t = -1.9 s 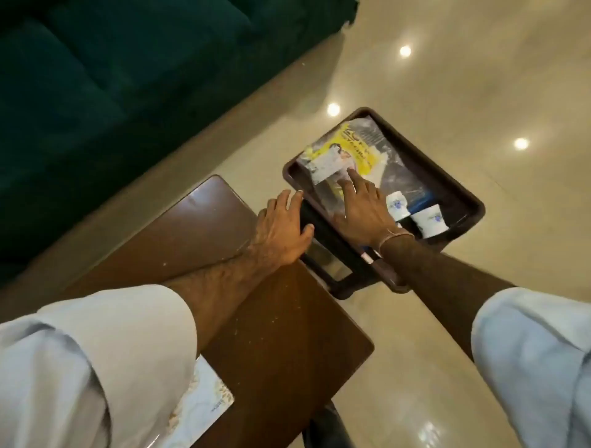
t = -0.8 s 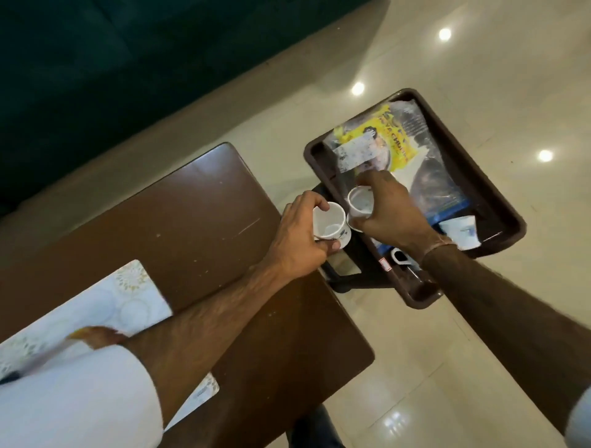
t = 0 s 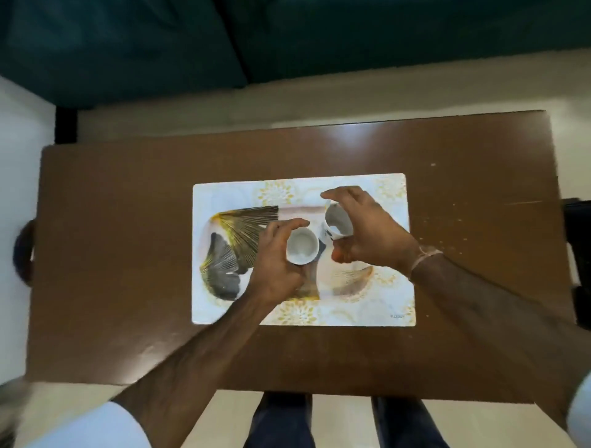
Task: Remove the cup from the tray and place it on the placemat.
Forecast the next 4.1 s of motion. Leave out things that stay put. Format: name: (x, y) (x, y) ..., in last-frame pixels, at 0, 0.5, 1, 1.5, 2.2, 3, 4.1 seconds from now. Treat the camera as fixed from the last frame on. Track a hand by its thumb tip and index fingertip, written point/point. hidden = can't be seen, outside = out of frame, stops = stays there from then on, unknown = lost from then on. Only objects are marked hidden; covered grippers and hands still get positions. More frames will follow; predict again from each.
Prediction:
white floral cup: (303, 246) (268, 269) stops
white floral cup: (337, 221) (268, 234) (266, 234) (271, 232) stops
white floral cup: outside outside outside outside outside outside (347, 225)
white floral cup: outside outside outside outside outside outside (398, 250)
left hand: (315, 263)/(305, 223) (269, 289)/(263, 251) (266, 287)/(249, 239) (382, 218)/(379, 182) outside outside (346, 242)/(371, 211)
right hand: (335, 250)/(324, 195) (290, 247)/(256, 226) (281, 271)/(252, 215) (403, 210)/(416, 173) outside outside (379, 271)/(400, 229)

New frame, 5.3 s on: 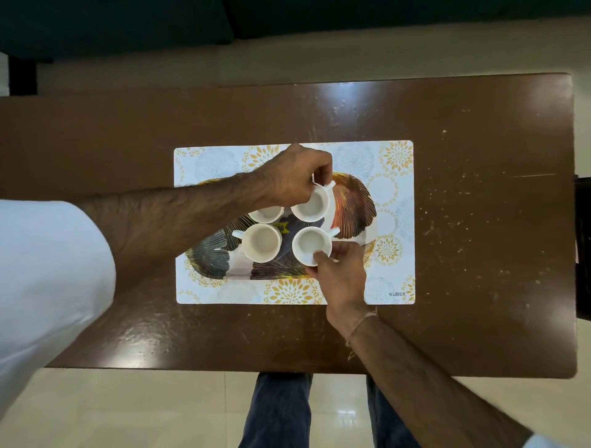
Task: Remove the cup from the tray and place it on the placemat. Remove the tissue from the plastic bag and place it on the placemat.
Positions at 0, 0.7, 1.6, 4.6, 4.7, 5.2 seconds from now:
white floral cup: (312, 246) (298, 248) stops
left hand: (302, 184)/(322, 181) (264, 239)/(270, 215) (298, 200)/(291, 174) outside outside outside
right hand: (312, 252)/(329, 243) (305, 240)/(302, 216) (316, 210)/(326, 186) outside outside outside

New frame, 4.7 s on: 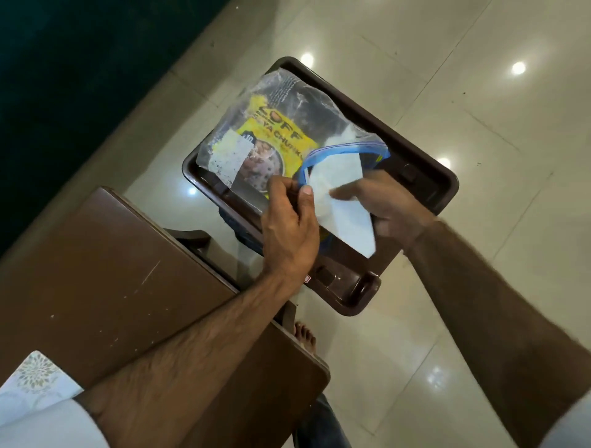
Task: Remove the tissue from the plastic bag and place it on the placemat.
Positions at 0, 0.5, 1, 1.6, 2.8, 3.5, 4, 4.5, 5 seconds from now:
white folded tissues: (340, 197) (369, 243) (288, 278) (241, 305) outside outside outside outside outside
clear plastic zip bag: (286, 143) (299, 156) (299, 156) (299, 156) (299, 156) hidden hidden hidden hidden
left hand: (306, 185)/(299, 188) (324, 209)/(345, 211) (269, 294)/(275, 255) (234, 282)/(245, 259) outside outside outside outside outside
right hand: (331, 193)/(330, 179) (375, 248)/(358, 225) (314, 258)/(309, 255) (255, 260)/(263, 254) outside outside outside outside outside

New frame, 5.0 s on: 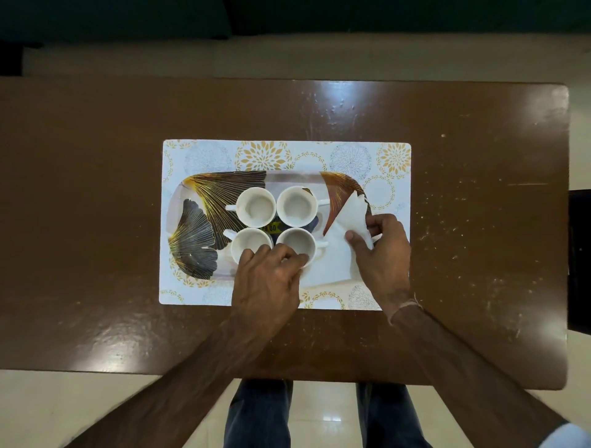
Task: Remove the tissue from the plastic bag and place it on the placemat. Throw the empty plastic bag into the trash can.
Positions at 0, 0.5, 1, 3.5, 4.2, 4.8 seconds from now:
white folded tissues: (341, 249) (347, 252) (375, 236) hidden hidden hidden
left hand: (295, 275)/(301, 258) (304, 279)/(300, 253) (362, 224)/(363, 196) outside outside unknown
right hand: (349, 231)/(367, 221) (359, 236)/(373, 233) (390, 215)/(412, 195) outside outside outside

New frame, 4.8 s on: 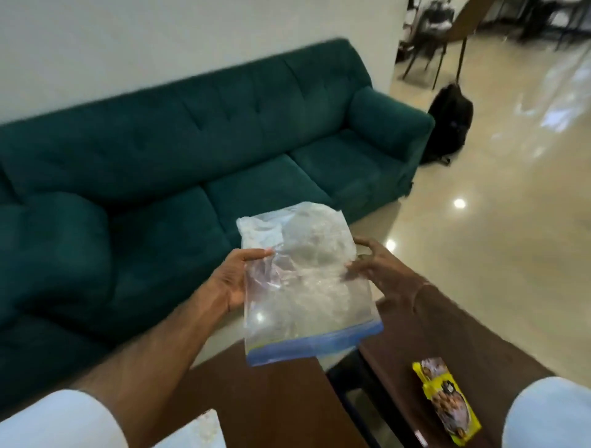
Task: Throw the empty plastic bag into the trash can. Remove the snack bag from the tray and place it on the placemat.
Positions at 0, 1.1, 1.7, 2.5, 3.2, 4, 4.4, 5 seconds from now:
clear plastic zip bag: (305, 282) hidden hidden outside outside outside stops

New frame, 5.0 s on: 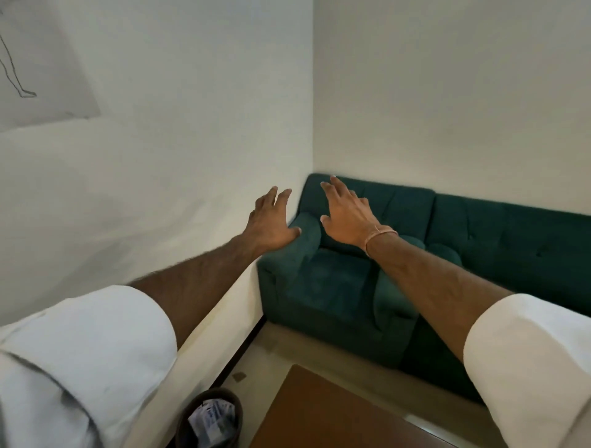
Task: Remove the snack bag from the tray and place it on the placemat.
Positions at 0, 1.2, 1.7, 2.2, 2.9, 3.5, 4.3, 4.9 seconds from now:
left hand: (299, 230)/(285, 189) outside outside outside outside outside outside outside
right hand: (324, 218)/(325, 183) outside outside unknown

